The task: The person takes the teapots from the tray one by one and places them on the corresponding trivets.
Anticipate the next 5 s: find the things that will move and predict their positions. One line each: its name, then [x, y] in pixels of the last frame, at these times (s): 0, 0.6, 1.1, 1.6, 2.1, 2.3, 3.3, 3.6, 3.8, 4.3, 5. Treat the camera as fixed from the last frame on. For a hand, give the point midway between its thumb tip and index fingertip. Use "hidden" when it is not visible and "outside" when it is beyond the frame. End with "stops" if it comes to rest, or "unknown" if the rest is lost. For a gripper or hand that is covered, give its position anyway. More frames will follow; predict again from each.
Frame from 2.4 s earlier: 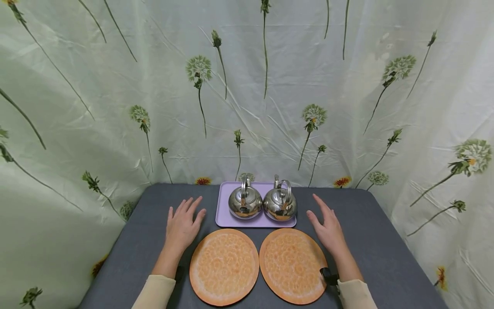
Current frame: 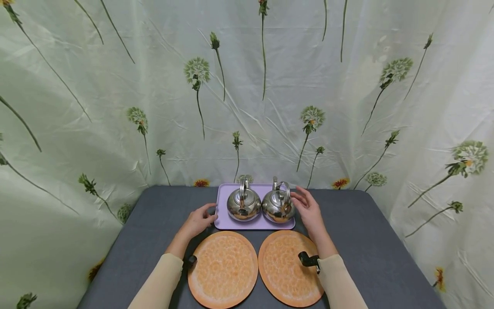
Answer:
stainless steel teapot: [279, 206] [279, 206] [279, 206] [279, 206] [278, 206] [279, 206] [280, 205] [279, 206] [278, 207] [276, 208] [272, 215]
right hand: [293, 193] [287, 191] [285, 191] [285, 191] [285, 191] [285, 190] [288, 191] [288, 192] [288, 193] [287, 195] [281, 203]

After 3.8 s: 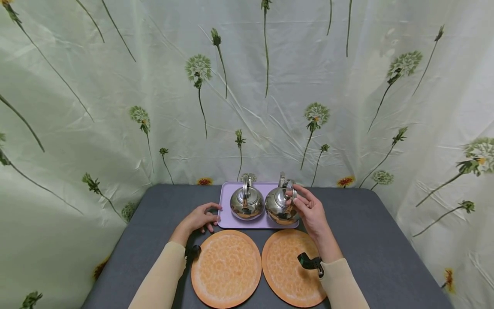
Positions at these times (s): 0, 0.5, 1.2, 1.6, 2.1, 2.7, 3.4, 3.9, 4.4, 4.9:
stainless steel teapot: [282, 206] [280, 207] [275, 214] [270, 218] [266, 223] [258, 228] [252, 236] [245, 244] [240, 249] [236, 255]
right hand: [291, 192] [290, 194] [285, 203] [280, 206] [275, 212] [267, 217] [257, 225] [248, 231] [243, 238] [238, 244]

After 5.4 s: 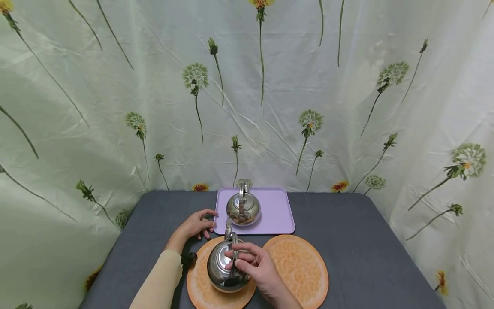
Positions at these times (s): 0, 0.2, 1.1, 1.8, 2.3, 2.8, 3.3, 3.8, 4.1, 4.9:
right hand: [230, 256] [229, 256] [224, 262] [222, 264] [224, 263] [237, 252] [247, 242] [251, 234] [252, 229] [255, 215]

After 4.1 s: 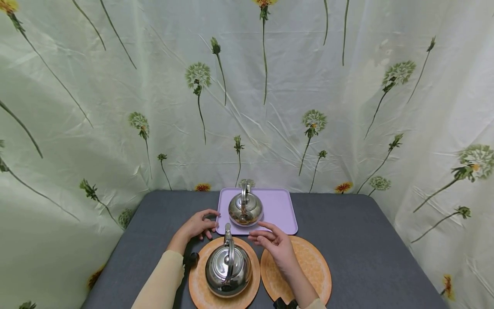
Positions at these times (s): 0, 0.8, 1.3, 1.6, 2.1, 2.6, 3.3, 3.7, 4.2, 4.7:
right hand: [254, 230] [257, 216] [258, 208] [257, 204] [254, 202] [251, 201] [246, 200] [244, 200] stops

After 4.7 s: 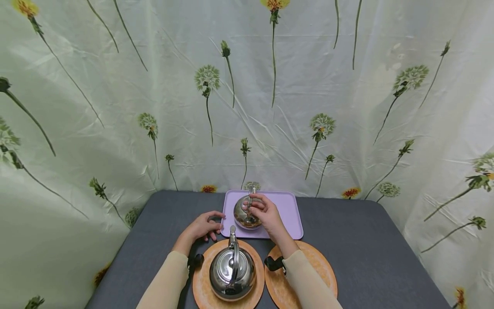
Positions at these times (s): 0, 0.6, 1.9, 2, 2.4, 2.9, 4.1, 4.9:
stainless steel teapot: [250, 212] [250, 212] [251, 218] [252, 218] [255, 215] [261, 216] [278, 224] [284, 233]
right hand: [246, 203] [246, 204] [249, 199] [249, 199] [254, 199] [260, 201] [280, 208] [288, 217]

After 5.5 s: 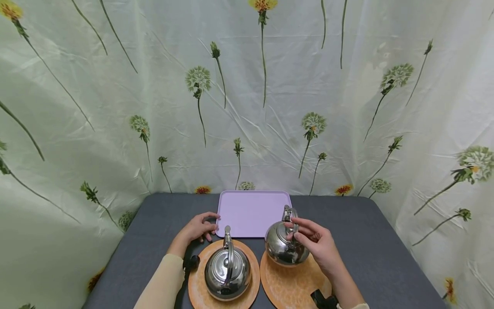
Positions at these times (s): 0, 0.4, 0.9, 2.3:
stainless steel teapot: [286, 243] [292, 252] [296, 260] [299, 271]
right hand: [291, 228] [297, 236] [302, 248] [303, 269]

